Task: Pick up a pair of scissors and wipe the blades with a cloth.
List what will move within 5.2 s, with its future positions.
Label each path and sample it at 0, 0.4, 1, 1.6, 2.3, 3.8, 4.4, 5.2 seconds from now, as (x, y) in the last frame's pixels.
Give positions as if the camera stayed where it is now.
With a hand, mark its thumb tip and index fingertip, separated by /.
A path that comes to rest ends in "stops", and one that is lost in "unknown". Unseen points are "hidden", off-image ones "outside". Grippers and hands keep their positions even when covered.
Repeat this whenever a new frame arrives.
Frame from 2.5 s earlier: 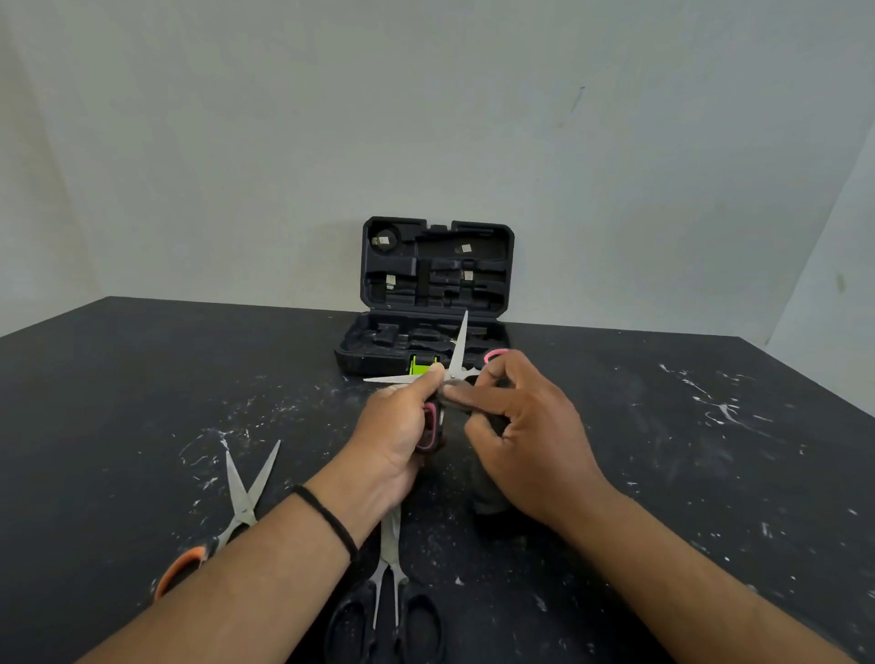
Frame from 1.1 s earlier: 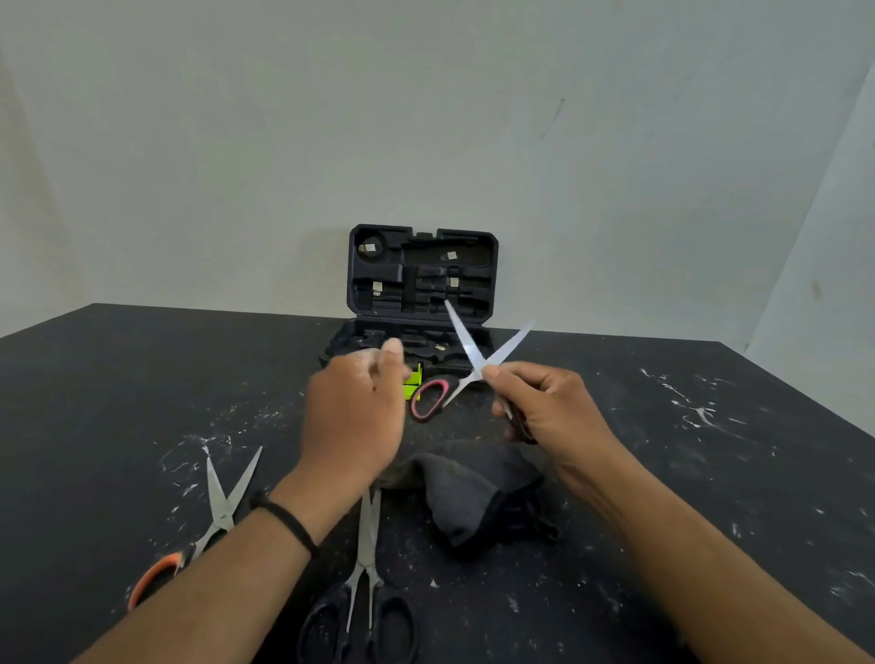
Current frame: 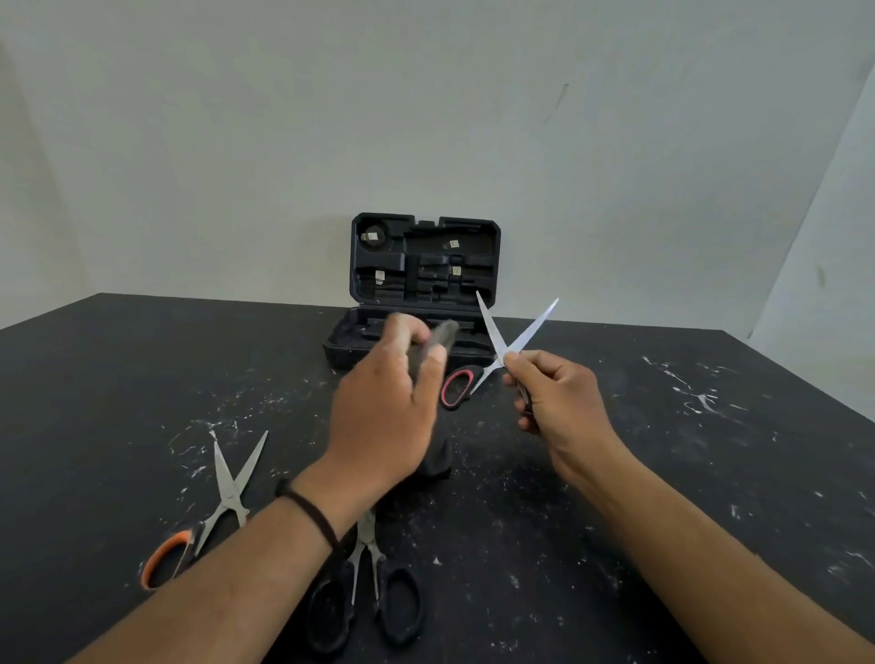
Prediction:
pink and black handled scissors: (502, 360) (508, 354) (530, 356) (481, 369) (466, 364) (474, 357) (485, 373) (471, 383)
dark grey cloth: (432, 390) (451, 393) (468, 422) (342, 437) (434, 378) (445, 381) (442, 383) (418, 362)
left hand: (441, 341)/(434, 344) (468, 374)/(474, 358) (488, 404)/(491, 399) (473, 390)/(479, 368) (461, 362)/(445, 369) (472, 362)/(460, 366) (470, 374)/(473, 368) (445, 345)/(431, 353)
right hand: (508, 355)/(498, 369) (518, 346)/(504, 356) (536, 350)/(522, 358) (484, 373)/(473, 384) (469, 376)/(460, 387) (477, 381)/(478, 403) (490, 378)/(488, 385) (476, 387)/(468, 394)

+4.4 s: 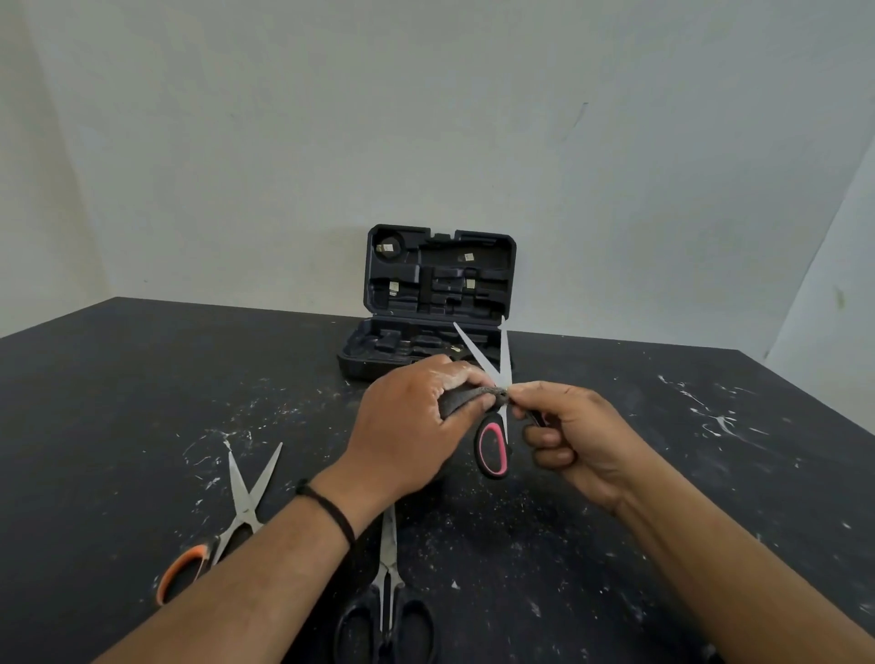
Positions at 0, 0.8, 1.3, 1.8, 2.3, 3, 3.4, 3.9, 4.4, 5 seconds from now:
pink and black handled scissors: (503, 390) (489, 400) (491, 384) (475, 393) (482, 395) (474, 341) (470, 337) (494, 352) (466, 359) (473, 377)
dark grey cloth: (462, 401) (439, 379) (439, 381) (403, 442) (430, 450) (442, 467) (446, 469) (451, 474) (470, 405) (478, 427)
left hand: (490, 392)/(492, 385) (465, 361)/(450, 369) (455, 353)/(449, 369) (395, 341)/(387, 361) (421, 347)/(412, 365) (476, 372)/(472, 402) (467, 367)/(468, 394) (482, 382)/(485, 391) (497, 394)/(491, 386) (498, 422)/(502, 404)
right hand: (509, 395)/(506, 403) (495, 404)/(485, 412) (495, 393)/(492, 402) (479, 397)/(472, 404) (485, 398)/(480, 406) (508, 372)/(524, 357) (475, 396)/(498, 375) (475, 407)/(511, 429) (474, 406)/(504, 424) (487, 414)/(515, 429)

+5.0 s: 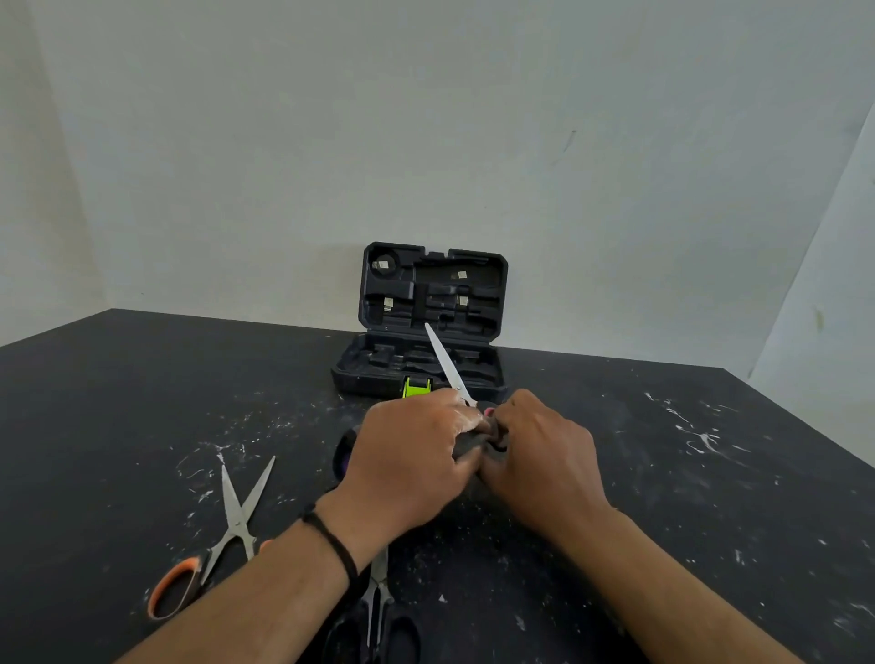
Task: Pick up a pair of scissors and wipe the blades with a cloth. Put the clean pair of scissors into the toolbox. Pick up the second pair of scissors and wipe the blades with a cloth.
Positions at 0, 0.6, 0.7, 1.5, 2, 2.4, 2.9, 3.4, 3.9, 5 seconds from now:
pink and black handled scissors: (463, 393) (443, 410) (435, 416) (457, 414) (443, 336) (436, 356) stops
dark grey cloth: (468, 442) (413, 387) (378, 373) (365, 409) (385, 439) (385, 440) (435, 415) (510, 488) (536, 444) (509, 418)
black handled scissors: (379, 575) (379, 575) (379, 575) (379, 575) (379, 575) (379, 575) (379, 575) (396, 619) (412, 414) (450, 412)
left hand: (487, 438)/(491, 420) (433, 365)/(431, 363) (390, 347)/(390, 349) (329, 338)/(351, 334) (350, 361)/(361, 367) (353, 364)/(366, 378) (397, 332)/(437, 362) (425, 589)/(350, 579) (414, 426)/(412, 439) (453, 412)/(458, 428)
right hand: (477, 430)/(503, 444) (452, 448)/(481, 449) (451, 453)/(475, 446) (463, 441)/(503, 448) (462, 351)/(468, 341) (457, 347)/(463, 355) (404, 348)/(416, 382) (528, 388)/(509, 404) (546, 366)/(543, 393) (501, 398)/(499, 403)

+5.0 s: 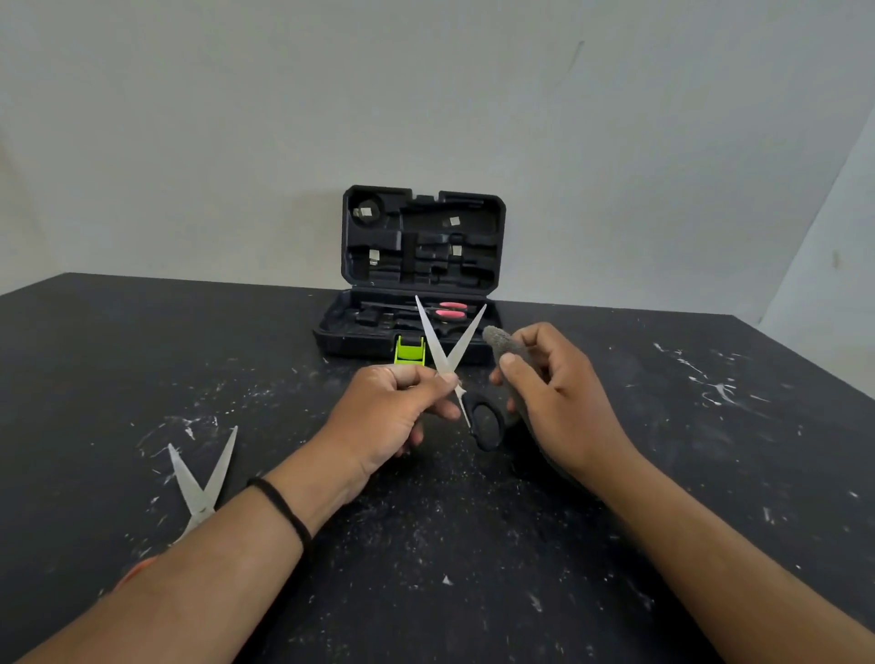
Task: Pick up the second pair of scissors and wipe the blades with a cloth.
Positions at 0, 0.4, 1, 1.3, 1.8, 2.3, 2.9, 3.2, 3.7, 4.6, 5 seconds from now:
dark grey cloth: (514, 376) (496, 376) (513, 369) (504, 392) (507, 404) (495, 434) (513, 423) (516, 412) (512, 437) (529, 418) (501, 434)
black handled scissors: (447, 372) (445, 375) (453, 389) (454, 386) (459, 391) (452, 389) (457, 391) (456, 387) (451, 385) (460, 371) (447, 358)
left hand: (451, 372)/(456, 389) (446, 369)/(451, 377) (454, 385)/(465, 395) (457, 382)/(463, 385) (463, 387)/(469, 390) (456, 387)/(463, 390) (460, 385)/(465, 391) (459, 383)/(466, 388) (455, 381)/(460, 384) (464, 370)/(460, 361) (450, 356)/(452, 359)
right hand: (505, 354)/(503, 360) (478, 369)/(463, 345) (499, 343)/(483, 327) (494, 343)/(475, 330) (504, 338)/(486, 324) (472, 367)/(451, 357) (501, 347)/(482, 333) (513, 338)/(498, 321) (485, 362)/(464, 350) (531, 308)/(514, 289) (482, 343)/(472, 312)

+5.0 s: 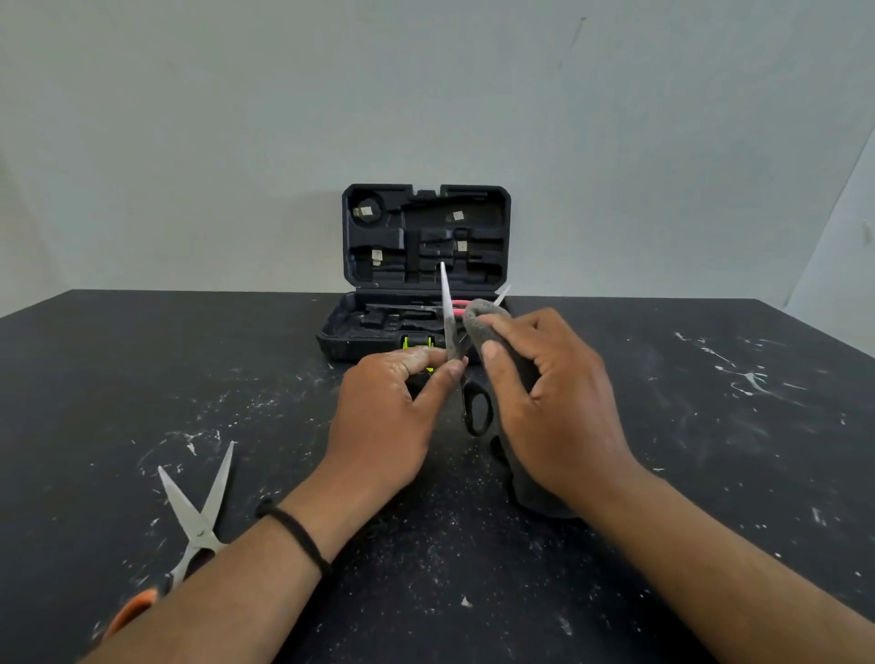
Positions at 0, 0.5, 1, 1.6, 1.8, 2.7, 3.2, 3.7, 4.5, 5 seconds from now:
dark grey cloth: (517, 438) (526, 372) (546, 359) (521, 371) (531, 371) (546, 422) (527, 374) (558, 406) (555, 359) (543, 350)
left hand: (459, 356)/(461, 359) (448, 363)/(466, 370) (448, 354)/(464, 355) (467, 362)/(478, 355) (470, 362)/(489, 361) (466, 360)/(482, 366) (467, 358)/(483, 354) (469, 356)/(482, 354) (458, 350)/(436, 397) (453, 354)/(439, 397)
right hand: (491, 340)/(480, 308) (497, 345)/(476, 335) (522, 338)/(500, 346) (485, 337)/(474, 343) (491, 338)/(480, 351) (523, 303)/(505, 287) (487, 335)/(466, 331) (556, 274)/(534, 262) (518, 327)/(500, 310) (508, 320)/(495, 303)

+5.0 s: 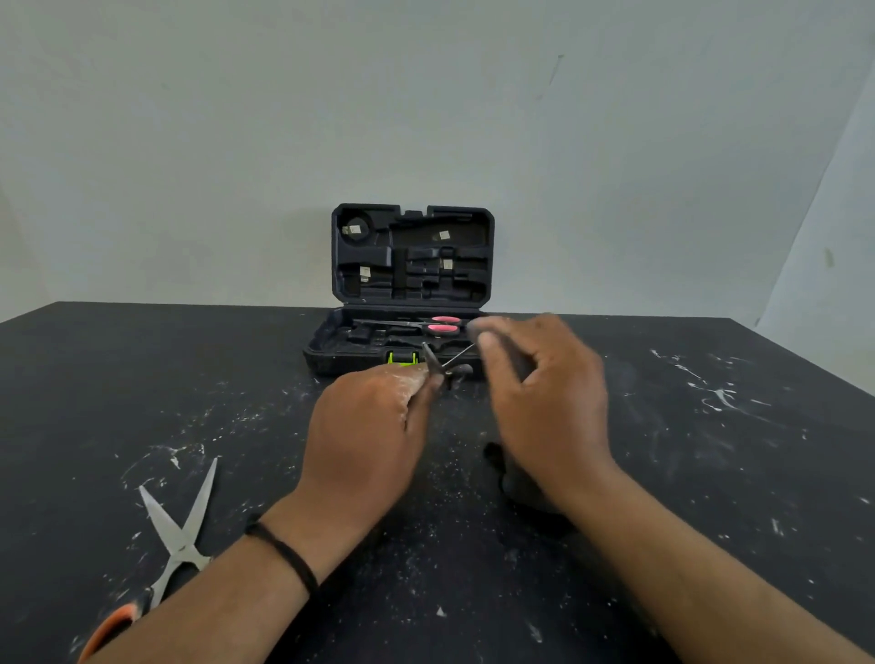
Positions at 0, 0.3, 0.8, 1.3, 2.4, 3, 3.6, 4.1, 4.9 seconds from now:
dark grey cloth: (520, 367) (537, 355) (523, 360) (514, 368) (528, 439) (522, 445) (532, 492) (487, 399) (455, 397)
black handled scissors: (437, 371) (447, 373) (441, 369) (437, 370) (439, 370) (442, 375) (414, 370) (417, 374) (420, 381)
left hand: (434, 370)/(419, 412) (442, 373)/(425, 416) (439, 370)/(428, 406) (436, 369)/(423, 404) (436, 369)/(458, 386) (439, 376)/(453, 402) (405, 365)/(435, 388) (407, 364)/(431, 391) (418, 378)/(421, 424)
right hand: (487, 338)/(474, 322) (511, 329)/(499, 315) (492, 329)/(480, 315) (481, 336)/(470, 324) (501, 349)/(485, 313) (492, 367)/(471, 354) (479, 385)/(457, 399) (469, 401)/(462, 384) (438, 389)/(423, 376)

